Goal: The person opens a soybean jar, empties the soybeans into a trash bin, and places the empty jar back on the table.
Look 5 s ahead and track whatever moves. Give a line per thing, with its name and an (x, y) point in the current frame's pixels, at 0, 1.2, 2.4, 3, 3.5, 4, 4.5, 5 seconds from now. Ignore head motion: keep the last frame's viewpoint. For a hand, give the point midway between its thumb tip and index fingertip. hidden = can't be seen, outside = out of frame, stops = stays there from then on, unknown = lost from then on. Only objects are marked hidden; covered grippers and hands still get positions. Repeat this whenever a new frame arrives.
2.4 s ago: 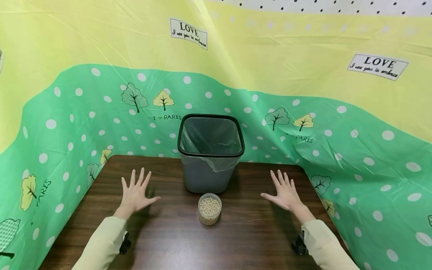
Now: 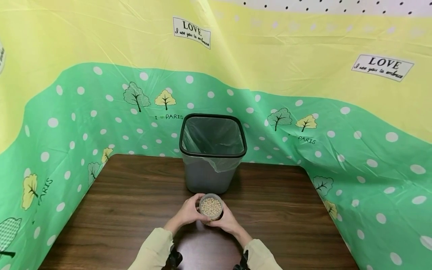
clear plastic jar: (211, 209) (217, 199) (216, 209) (220, 208) (218, 210) (222, 212) (223, 211) (220, 205)
round translucent jar lid: (211, 205) (210, 194) (211, 198) (216, 198) (215, 199) (218, 201) (219, 199) (217, 193)
soybeans: (211, 208) (215, 199) (215, 208) (219, 207) (218, 210) (221, 211) (222, 210) (220, 203)
left hand: (215, 208) (212, 198) (210, 199) (213, 197) (212, 197) (214, 200) (216, 200) (213, 196)
right hand: (216, 211) (221, 197) (220, 202) (224, 201) (224, 203) (227, 205) (227, 205) (226, 200)

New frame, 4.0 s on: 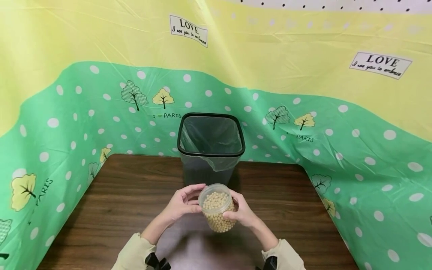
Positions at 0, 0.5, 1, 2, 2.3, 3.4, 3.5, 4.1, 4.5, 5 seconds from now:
clear plastic jar: (219, 210) (219, 209) (217, 203) (217, 197) (215, 214) (215, 203) (215, 205) (224, 210) (226, 210) (227, 211)
round translucent jar lid: (215, 199) (216, 197) (214, 192) (213, 192) (212, 202) (206, 190) (201, 188) (169, 201) (165, 212) (164, 214)
soybeans: (218, 209) (219, 209) (217, 201) (216, 196) (215, 213) (214, 203) (214, 205) (224, 209) stops
left hand: (211, 198) (213, 199) (211, 194) (212, 195) (211, 200) (208, 192) (202, 191) (169, 204) (167, 212) (166, 218)
right hand: (224, 203) (224, 203) (223, 198) (221, 198) (222, 207) (219, 204) (219, 205) (230, 208) (232, 208) (234, 209)

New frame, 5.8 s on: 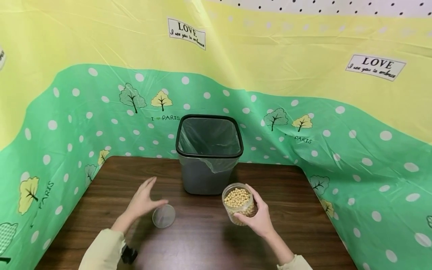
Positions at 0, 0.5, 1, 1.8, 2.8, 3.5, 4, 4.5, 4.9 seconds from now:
clear plastic jar: (240, 203) (244, 190) (252, 164) (248, 131) (245, 130) (246, 127) (243, 124) (238, 124) (232, 124)
soybeans: (239, 202) (243, 188) (252, 163) (248, 133) (241, 134) (241, 131) (239, 130) (235, 129) (227, 132)
left hand: (167, 189) (187, 146) (189, 144) unknown
right hand: (247, 200) (252, 187) (261, 161) (255, 130) (253, 130) (254, 128) (250, 125) (244, 126) (239, 126)

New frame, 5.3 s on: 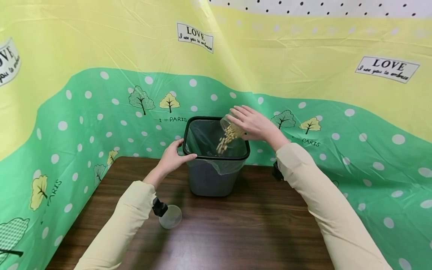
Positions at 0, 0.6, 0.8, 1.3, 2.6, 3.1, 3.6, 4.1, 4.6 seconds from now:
clear plastic jar: (234, 126) (232, 126) (232, 125) (231, 122) (258, 124) (274, 151) (273, 181) (264, 201) hidden
right hand: (241, 128) (238, 125) (237, 125) (237, 126) (266, 125) (283, 148) (281, 178) (272, 200) unknown

